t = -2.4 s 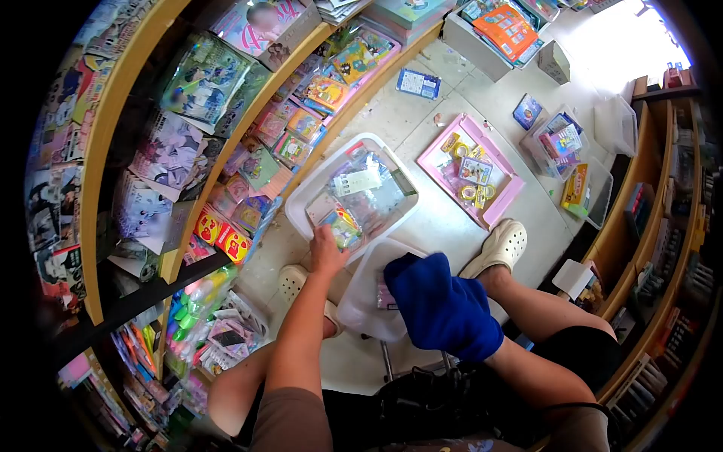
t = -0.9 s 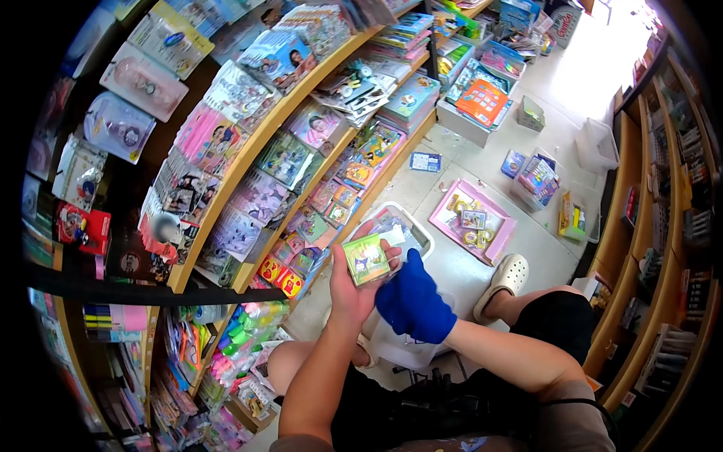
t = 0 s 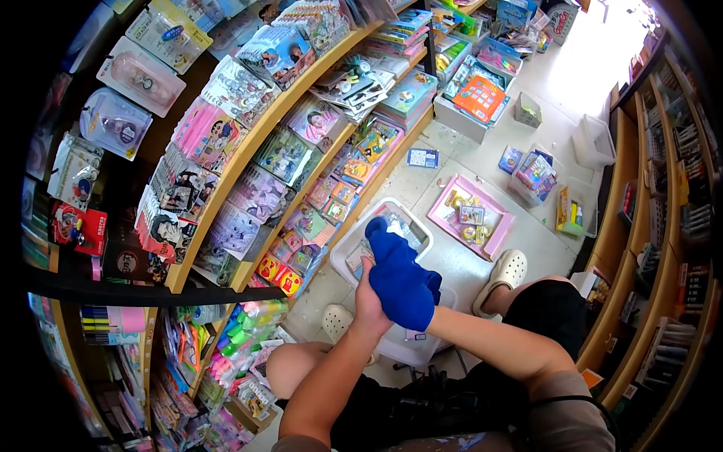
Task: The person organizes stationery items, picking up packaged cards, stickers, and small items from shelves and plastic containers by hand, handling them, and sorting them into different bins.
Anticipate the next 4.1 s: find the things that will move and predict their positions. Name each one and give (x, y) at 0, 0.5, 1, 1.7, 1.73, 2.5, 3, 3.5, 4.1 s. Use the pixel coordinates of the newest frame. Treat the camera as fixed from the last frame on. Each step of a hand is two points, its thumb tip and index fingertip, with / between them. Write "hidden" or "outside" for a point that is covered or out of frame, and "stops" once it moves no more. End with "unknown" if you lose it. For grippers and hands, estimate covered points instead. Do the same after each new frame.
blue cleaning cloth: (402, 277) (409, 264) (407, 261) (425, 267) (422, 270) (433, 273) (438, 273) (445, 268) (438, 265)
small green card packet: hidden hidden hidden (372, 256) (372, 255) (384, 244) (405, 247) (405, 243) (393, 243)
left hand: (365, 257)/(401, 251) (372, 263)/(409, 257) (374, 258)/(402, 250) (348, 242)/(367, 221) (351, 242)/(370, 220) (355, 229)/(381, 211) (388, 238)/(407, 220) (407, 260)/(411, 250) (391, 256)/(403, 253)
right hand: (385, 270)/(376, 253) (390, 262)/(389, 253) (382, 257)/(384, 244) (399, 250)/(404, 242) (396, 253)/(402, 246) (400, 271)/(406, 260) (412, 271)/(418, 265) (421, 262)/(428, 257) (408, 261)/(417, 246)

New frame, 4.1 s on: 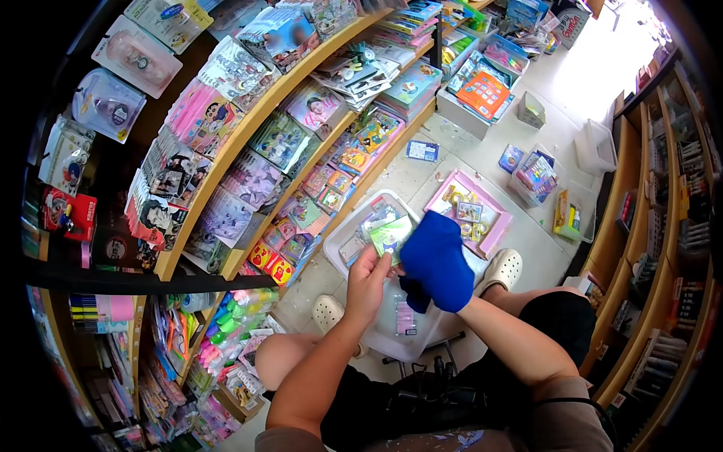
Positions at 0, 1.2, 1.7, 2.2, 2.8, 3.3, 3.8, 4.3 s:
blue cleaning cloth: (436, 263) (443, 268) (443, 263) (439, 258) (447, 259) (453, 276) (441, 289) (397, 289)
small green card packet: (391, 238) (300, 261) hidden hidden hidden hidden hidden hidden
white keychain packet: hidden (349, 247) (349, 247) (349, 247) (357, 243) (347, 249) (373, 264) hidden
left hand: (388, 251)/(400, 249) (298, 262)/(301, 266) (265, 232)/(271, 235) (338, 243)/(334, 244) (361, 243)/(353, 239) (333, 243)/(338, 248) (355, 250)/(355, 258) (346, 237)/(359, 227)
right hand: (405, 257)/(416, 242) (424, 257)/(441, 250) (432, 262)/(437, 249) (433, 256)/(436, 247) (437, 262)/(448, 239) (439, 261)/(449, 259) (419, 278)/(422, 273) (373, 274)/(366, 259)

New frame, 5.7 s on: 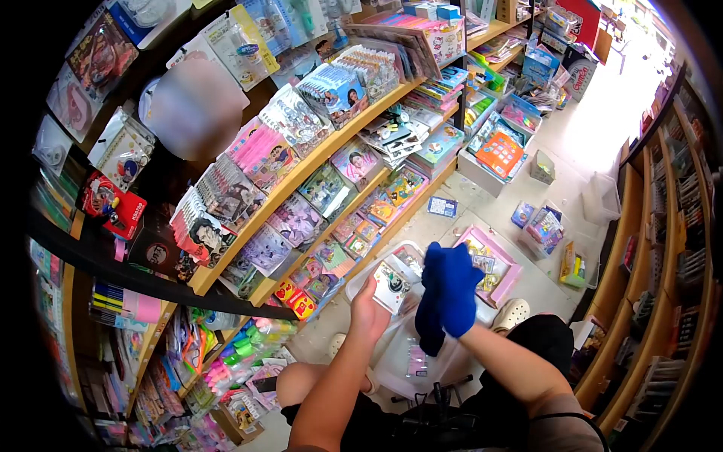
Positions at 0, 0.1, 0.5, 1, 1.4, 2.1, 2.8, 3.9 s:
blue cleaning cloth: (448, 292) (433, 296) (457, 290) (453, 295) (446, 291) (449, 287) (436, 293) (445, 300)
white keychain packet: (389, 287) (394, 287) (431, 300) (412, 294) (431, 310) (408, 314) (418, 318) (442, 296)
left hand: (371, 274)/(387, 263) (379, 275)/(395, 266) (407, 282)/(431, 273) (393, 276)/(412, 268) (419, 290)/(435, 282) (387, 295)/(411, 288) (410, 301)/(426, 292) (429, 293)/(418, 269)
right hand: (427, 273)/(426, 269) (411, 293)/(410, 278) (435, 277)/(441, 262) (440, 288)/(441, 267) (435, 269)/(433, 268) (444, 277)/(452, 266) (422, 267)/(416, 275) (435, 278)/(417, 271)

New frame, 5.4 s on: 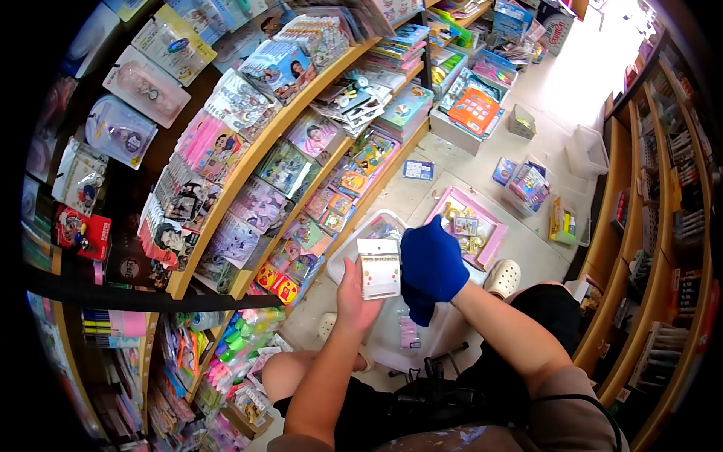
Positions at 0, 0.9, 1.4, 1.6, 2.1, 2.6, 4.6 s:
blue cleaning cloth: (432, 264) (422, 288) (414, 295) (415, 298) (411, 295) (413, 288) (442, 277)
white keychain packet: (380, 269) (377, 278) (149, 207) (84, 196) (79, 185) (77, 178) (77, 178)
blue keychain packet: (364, 286) (364, 286) (364, 286) (364, 286) (364, 286) (364, 286) (378, 271)
left hand: (345, 258)/(377, 246) (359, 266)/(363, 258) (119, 206)/(123, 199) (61, 197)/(64, 191) (58, 187)/(62, 186) (69, 185)/(45, 214) (367, 275)/(368, 261)
right hand: (410, 267)/(416, 256) (386, 280)/(383, 268) (402, 251)/(397, 278) (401, 248)/(403, 278) (400, 244)/(397, 278) (404, 250)/(386, 270) (437, 258)/(441, 248)

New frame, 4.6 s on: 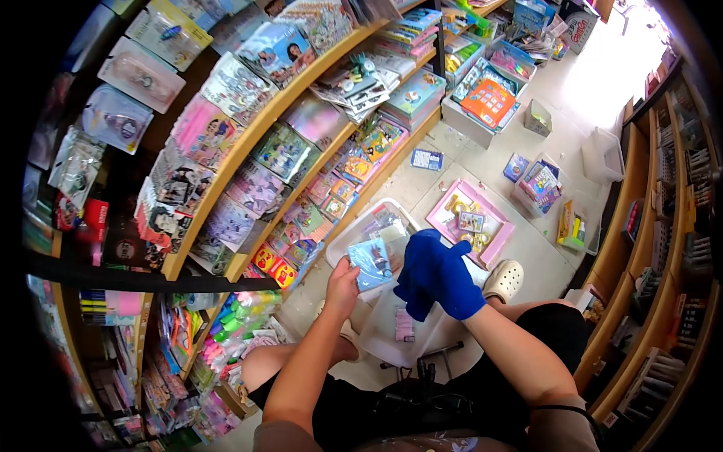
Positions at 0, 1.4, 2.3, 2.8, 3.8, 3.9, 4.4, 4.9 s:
blue cleaning cloth: (437, 276) (399, 256) (407, 262) (403, 274) (423, 272) (420, 268) (418, 268) (404, 272)
blue keychain packet: (371, 264) (381, 296) (349, 255) (343, 234) (374, 289) (368, 288) (365, 283) (351, 288)
left hand: (359, 268)/(362, 253) (350, 260)/(391, 252) (321, 244)/(328, 210) (329, 237)/(309, 206) (370, 265)/(369, 252) (365, 260)/(363, 248) (351, 254)/(346, 237) (341, 259)/(335, 243)
right hand: (434, 255)/(438, 245) (375, 254)/(375, 236) (402, 218)/(382, 239) (378, 278)/(383, 262) (391, 268)/(392, 256) (389, 261)/(391, 259) (397, 254)/(402, 242) (374, 268)/(375, 262)

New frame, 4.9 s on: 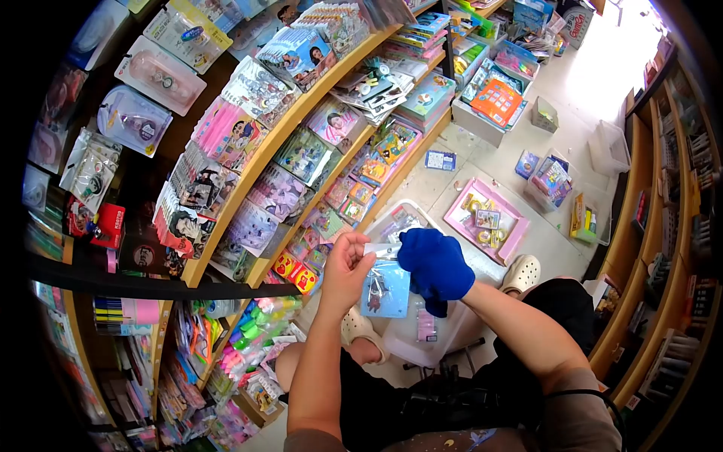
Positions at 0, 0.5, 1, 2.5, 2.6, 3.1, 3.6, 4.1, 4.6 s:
blue cleaning cloth: (436, 266) (437, 255) (433, 270) (428, 272) (429, 272) (410, 279) (411, 271) (424, 272) (426, 271)
blue keychain packet: (385, 284) (380, 283) (395, 291) (402, 307) (402, 307) (366, 289) (362, 279) (374, 281) (374, 281)
left hand: (374, 256)/(367, 240) (366, 258)/(359, 243) (384, 258)/(388, 263) (398, 268)/(395, 274) (395, 267)/(394, 271) (349, 253)/(354, 258) (264, 260)/(255, 252) (90, 220)/(77, 243) (90, 230)/(73, 251)
right hand: (407, 263)/(408, 257) (409, 248)/(413, 248) (407, 260)/(409, 258) (399, 266)/(398, 263) (400, 268)/(399, 266) (391, 279)/(371, 255) (385, 261)/(373, 251) (394, 259)/(384, 252) (394, 258)/(383, 251)

